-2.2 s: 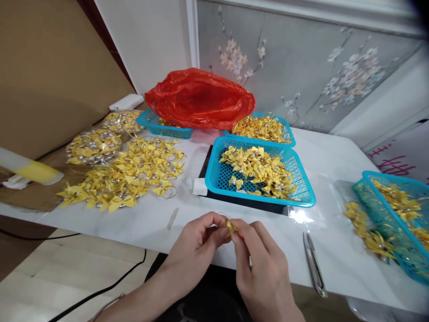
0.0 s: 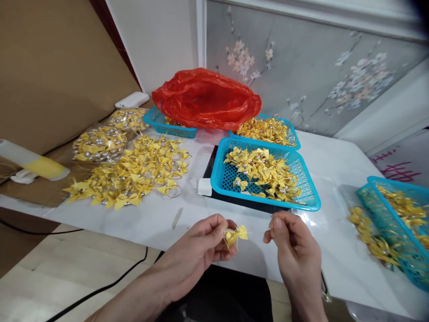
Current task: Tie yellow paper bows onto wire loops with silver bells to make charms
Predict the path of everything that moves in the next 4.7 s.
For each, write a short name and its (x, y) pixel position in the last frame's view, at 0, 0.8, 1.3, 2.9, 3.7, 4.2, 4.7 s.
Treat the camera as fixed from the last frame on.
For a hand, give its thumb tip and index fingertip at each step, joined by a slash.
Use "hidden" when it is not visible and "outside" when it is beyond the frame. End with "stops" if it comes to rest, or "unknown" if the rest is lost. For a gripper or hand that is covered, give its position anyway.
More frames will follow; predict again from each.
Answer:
yellow bow charm with wire loop and bell: (235, 236) (247, 250) (247, 250) (256, 270) (242, 252) (250, 252) (252, 260)
metal thread snips: (324, 288) (324, 288) (324, 288) (324, 288) (317, 242) (313, 270) (288, 255)
thin yellow thread: (258, 234) (273, 236) (274, 244) (317, 265) hidden hidden (264, 259)
left hand: (231, 220)/(231, 235) (253, 251)/(246, 230) (260, 254)/(248, 250) (264, 258)/(257, 274) (240, 238)/(247, 221) (248, 243)/(251, 215) (248, 246)/(263, 232)
right hand: (278, 220)/(274, 221) (293, 225)/(286, 223) (300, 230)/(290, 232) unknown

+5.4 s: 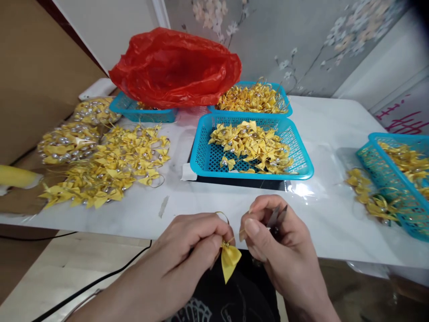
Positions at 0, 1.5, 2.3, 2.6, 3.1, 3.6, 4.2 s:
yellow bow charm with wire loop and bell: (228, 250) (212, 235) (199, 212) (200, 218) (183, 215) (135, 226) (123, 216)
metal thread snips: (274, 229) (233, 241) (276, 203) (279, 212) stops
thin yellow thread: (238, 235) (234, 211) (220, 222) (220, 222) hidden hidden hidden
left hand: (217, 234)/(227, 255) (217, 242)/(225, 242) (197, 209)/(204, 205) (198, 208)/(196, 183) (181, 213)/(176, 206) (138, 223)/(136, 228) (106, 226)/(93, 215)
right hand: (249, 221)/(251, 215) (237, 246)/(226, 252) (272, 210)/(275, 196) (236, 220)/(230, 208) (185, 221)/(192, 225) unknown

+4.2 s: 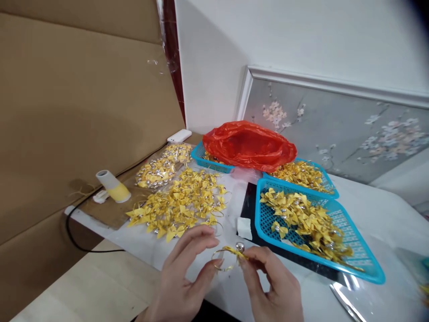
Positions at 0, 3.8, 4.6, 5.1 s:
yellow bow charm with wire loop and bell: hidden (294, 227) outside (324, 298)
left hand: (211, 256)/(219, 244) (264, 277)/(273, 284) (320, 308)/(316, 318) (323, 305)/(304, 270)
right hand: (244, 258)/(240, 258) (291, 224)/(294, 231) outside (344, 316)/(319, 302)

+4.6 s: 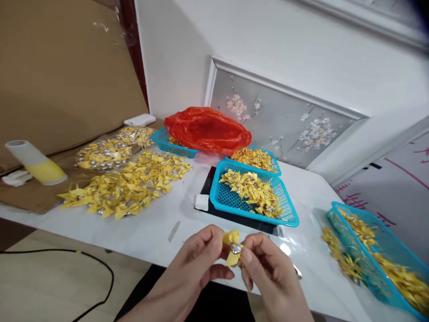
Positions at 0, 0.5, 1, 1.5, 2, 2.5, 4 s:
yellow bow charm with wire loop and bell: (233, 248) (237, 238) (243, 255) (259, 271) (260, 264) (255, 261) (224, 225)
left hand: (229, 237)/(231, 250) (239, 242)/(234, 225) (253, 275)/(246, 235) (254, 267)/(256, 264) (252, 261)/(261, 271) (250, 258)/(258, 266) (201, 209)/(202, 214)
right hand: (243, 246)/(241, 262) (252, 246)/(242, 245) (256, 259)/(252, 265) (270, 268)/(269, 279) unknown

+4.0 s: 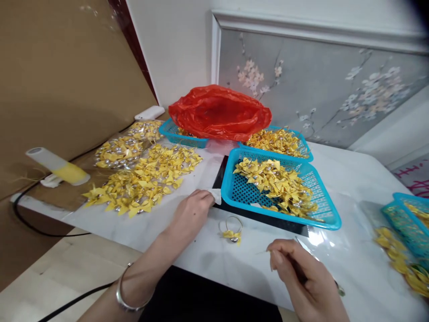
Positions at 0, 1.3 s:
thin yellow thread: (265, 251) (272, 265)
left hand: (212, 203)/(214, 208) (248, 236)/(260, 253)
right hand: (274, 250)/(267, 259) (286, 248)/(272, 249)

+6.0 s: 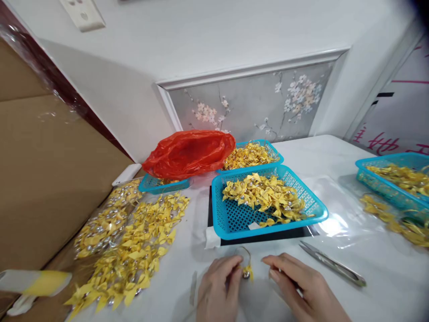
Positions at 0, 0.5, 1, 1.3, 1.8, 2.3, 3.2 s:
yellow bow charm with wire loop and bell: (246, 269) (276, 302) outside hidden hidden outside (281, 265)
thin yellow thread: (261, 262) (287, 310) outside outside hidden outside (295, 274)
left hand: (242, 266)/(247, 262) (270, 296)/(262, 288) outside unknown

